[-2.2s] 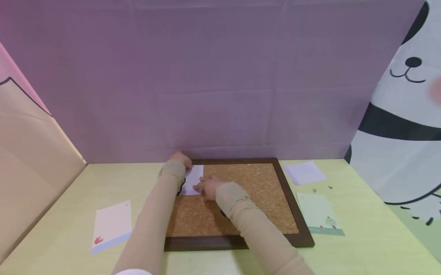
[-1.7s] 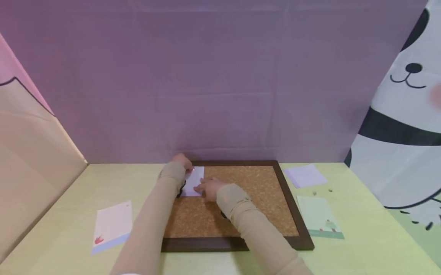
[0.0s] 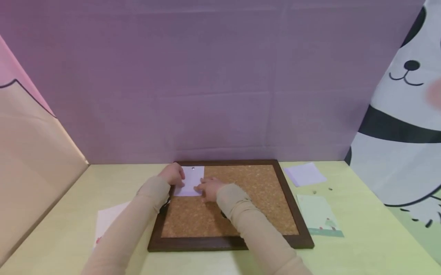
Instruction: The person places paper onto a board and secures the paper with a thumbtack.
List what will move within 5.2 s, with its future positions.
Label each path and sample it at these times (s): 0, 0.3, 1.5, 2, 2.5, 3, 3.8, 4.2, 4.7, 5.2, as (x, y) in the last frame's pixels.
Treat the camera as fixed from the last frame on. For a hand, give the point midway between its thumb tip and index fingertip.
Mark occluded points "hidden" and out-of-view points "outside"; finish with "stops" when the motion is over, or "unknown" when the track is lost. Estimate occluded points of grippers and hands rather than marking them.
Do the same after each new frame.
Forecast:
left hand: (184, 183) (182, 185) (171, 194) (169, 196) (164, 198) (153, 197) (143, 197) (134, 198) (120, 205) (117, 207)

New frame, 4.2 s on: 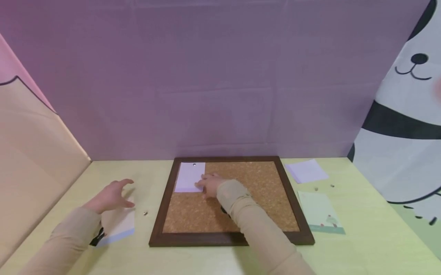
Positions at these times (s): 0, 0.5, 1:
left hand: (134, 194) (121, 201) (117, 203)

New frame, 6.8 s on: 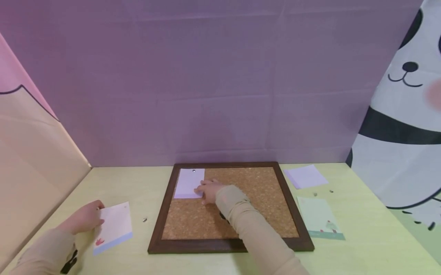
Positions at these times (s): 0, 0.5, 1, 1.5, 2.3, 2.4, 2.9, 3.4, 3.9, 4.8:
white note paper with blue border and red print: (114, 228) (114, 227) (115, 222) (116, 217) (121, 211) (123, 211) (134, 207) (146, 209) (156, 208) (174, 211)
left hand: (105, 215) (104, 214) (104, 212) (103, 208) (109, 202) (112, 201) (126, 198) (138, 198) (149, 196) (167, 197)

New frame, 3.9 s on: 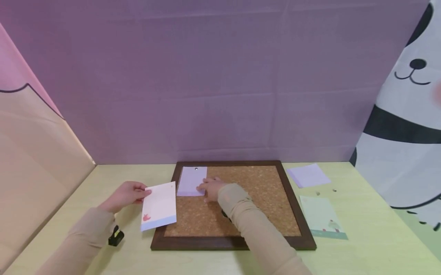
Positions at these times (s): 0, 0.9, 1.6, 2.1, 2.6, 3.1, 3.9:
white note paper with blue border and red print: (159, 205) (176, 209) (184, 213) stops
left hand: (152, 194) (169, 195) (177, 198) (181, 199) stops

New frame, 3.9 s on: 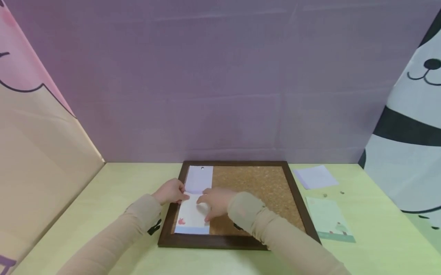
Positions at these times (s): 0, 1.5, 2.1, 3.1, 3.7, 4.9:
left hand: (187, 198) (187, 199) (187, 199) (185, 199) (186, 198) (180, 193)
right hand: (202, 214) (205, 230) (203, 230) unknown

